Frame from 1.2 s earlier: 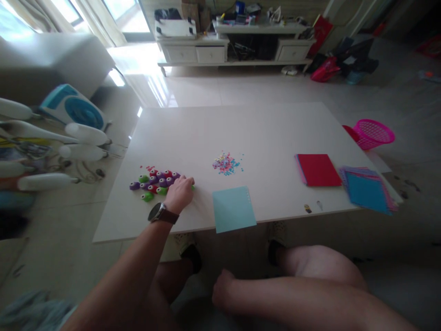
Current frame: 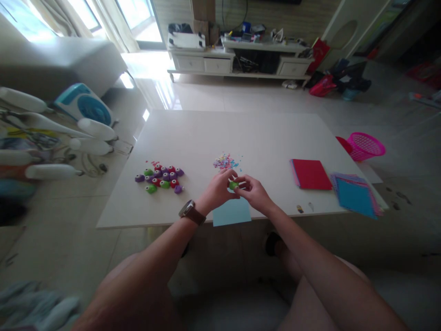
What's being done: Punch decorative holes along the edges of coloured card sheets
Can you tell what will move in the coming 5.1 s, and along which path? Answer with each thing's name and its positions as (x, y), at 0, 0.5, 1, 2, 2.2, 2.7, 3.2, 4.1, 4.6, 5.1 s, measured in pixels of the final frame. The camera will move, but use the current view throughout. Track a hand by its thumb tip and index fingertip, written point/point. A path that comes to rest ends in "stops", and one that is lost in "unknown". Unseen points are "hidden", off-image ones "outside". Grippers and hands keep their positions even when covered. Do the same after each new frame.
green craft punch: (234, 186) (259, 196) (258, 200) (251, 201) (251, 202) (251, 203) (250, 207) stops
left hand: (239, 195)/(237, 181) (230, 201)/(231, 189) (229, 209)/(228, 192) (230, 211)/(227, 193) (230, 210)/(227, 192) (230, 210)/(227, 192) (229, 209)/(229, 195) (236, 214)/(232, 204) (241, 213)/(233, 204) (252, 207)/(235, 201)
right hand: (234, 188)/(235, 184) (255, 198)/(258, 197) (255, 203)/(253, 201) (253, 204)/(250, 201) (253, 204)/(249, 202) (254, 206)/(250, 203) (256, 209)/(250, 207) (249, 208)/(250, 207) (247, 208)/(248, 206) (246, 209)/(252, 206)

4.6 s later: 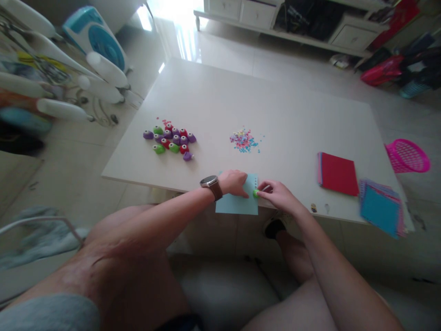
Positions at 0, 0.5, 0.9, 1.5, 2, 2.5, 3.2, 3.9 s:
green craft punch: (256, 193) (257, 191) (258, 192) (264, 190) (270, 191) (271, 191) (255, 171) (223, 157)
light blue card sheet: (237, 198) (238, 198) (238, 198) (237, 198) (237, 198) (237, 198) (241, 187) (241, 187)
left hand: (248, 197)/(242, 186) (263, 194)/(244, 183) (260, 196)/(243, 184) (250, 203)/(245, 182) (249, 201)/(244, 183) (249, 201)/(244, 183) (260, 176)/(256, 171) (227, 162)/(223, 157)
right hand: (256, 193)/(258, 192) (254, 194)/(263, 193) (256, 195)/(262, 193) (265, 194)/(262, 190) (271, 195)/(262, 195) (272, 186)/(268, 178) (259, 179)/(258, 171) (253, 181)/(249, 174)

